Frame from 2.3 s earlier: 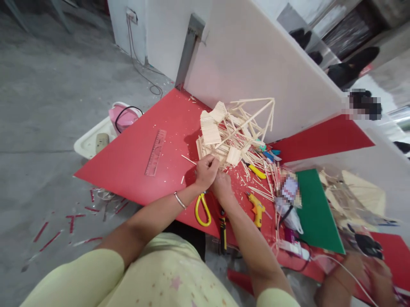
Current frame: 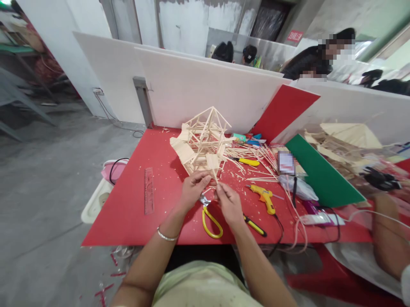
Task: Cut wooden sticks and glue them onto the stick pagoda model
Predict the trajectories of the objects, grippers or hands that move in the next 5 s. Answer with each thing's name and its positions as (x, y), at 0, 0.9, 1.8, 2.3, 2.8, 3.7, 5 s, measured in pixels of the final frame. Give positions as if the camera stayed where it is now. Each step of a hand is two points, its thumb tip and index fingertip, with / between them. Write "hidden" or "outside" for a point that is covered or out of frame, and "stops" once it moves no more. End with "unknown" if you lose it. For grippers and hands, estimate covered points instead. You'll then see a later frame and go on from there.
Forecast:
long wooden stick: (217, 182) (208, 179) stops
left hand: (211, 177)/(212, 179) (206, 169)/(207, 175) stops
right hand: (217, 186)/(210, 188) (208, 184)/(204, 185) stops

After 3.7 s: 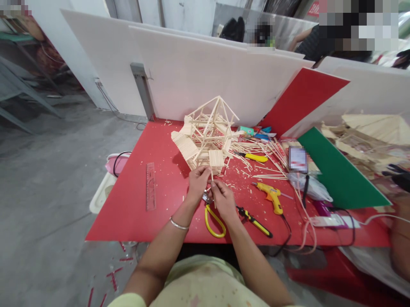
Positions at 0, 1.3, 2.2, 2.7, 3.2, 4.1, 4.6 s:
long wooden stick: (213, 180) (212, 181) (223, 190) (225, 195) (230, 190) (231, 191) (234, 195)
black and yellow cutting pliers: (251, 219) (251, 219) (243, 221) (273, 210) (254, 205) (250, 204) (250, 210)
left hand: (212, 168)/(213, 171) (211, 167)/(212, 171) (225, 186)/(225, 188) (229, 188)/(228, 191) (235, 185)/(232, 188) (234, 190)/(234, 193) (239, 196)/(231, 202)
right hand: (212, 183)/(207, 184) (212, 183)/(207, 184) (248, 242)/(251, 214) (271, 226)/(279, 202) (253, 222)/(251, 198) (245, 212)/(247, 194) (246, 217)/(243, 200)

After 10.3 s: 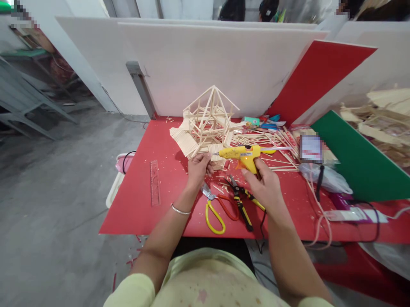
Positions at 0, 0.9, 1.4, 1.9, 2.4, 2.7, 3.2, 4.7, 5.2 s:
yellow hot glue gun: (245, 155) (238, 142) (225, 141) stops
right hand: (244, 170)/(247, 169) (235, 155)/(247, 143) (233, 152)/(236, 140) stops

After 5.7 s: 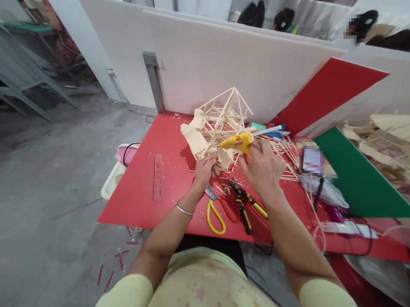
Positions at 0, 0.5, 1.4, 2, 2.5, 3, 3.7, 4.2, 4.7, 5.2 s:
yellow hot glue gun: (240, 142) (241, 143) (241, 143) (241, 142) (242, 143) (269, 152) (277, 195) (276, 198) stops
long wooden stick: hidden hidden hidden hidden hidden hidden hidden (281, 178) (278, 177) (224, 192)
left hand: (216, 160)/(218, 158) (217, 159)/(219, 162) (219, 158)/(220, 167) (217, 157)/(220, 166) (217, 157)/(219, 165) (216, 157)/(218, 162) (227, 170)/(226, 174) (226, 169)/(227, 173) (208, 165)/(209, 169) (225, 183)/(228, 186)
right hand: (246, 154)/(249, 142) (245, 154)/(248, 142) (245, 155)/(248, 143) (245, 153)/(249, 143) (245, 154)/(249, 143) (264, 165)/(276, 160) (276, 200)/(279, 205) (275, 177)/(275, 177) (272, 175)/(272, 176) (221, 227)/(214, 225)

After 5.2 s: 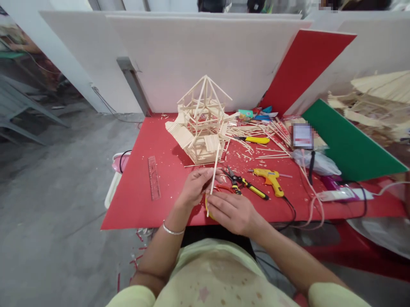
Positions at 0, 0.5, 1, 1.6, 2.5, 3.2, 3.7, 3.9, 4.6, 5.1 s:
long wooden stick: (213, 178) (207, 171) (208, 166) (209, 171) (209, 171) (210, 171) (211, 170) (212, 170) (217, 179) (221, 177)
left hand: (213, 170)/(218, 173) (204, 156)/(206, 161) (206, 149)/(204, 160) (205, 149)/(203, 159) (205, 145)/(205, 152) (206, 144)/(206, 150) (206, 144)/(206, 151) (205, 145)/(204, 153) (215, 181)/(214, 182) (216, 178)/(219, 181)
right hand: (214, 211)/(207, 210) (207, 177)/(203, 182) (207, 174)/(205, 181) (207, 159)/(204, 165) (207, 156)/(204, 162) (207, 152)/(206, 162) (208, 152)/(206, 162) (208, 153)/(206, 164) (221, 180)/(229, 185) (232, 186)/(231, 179)

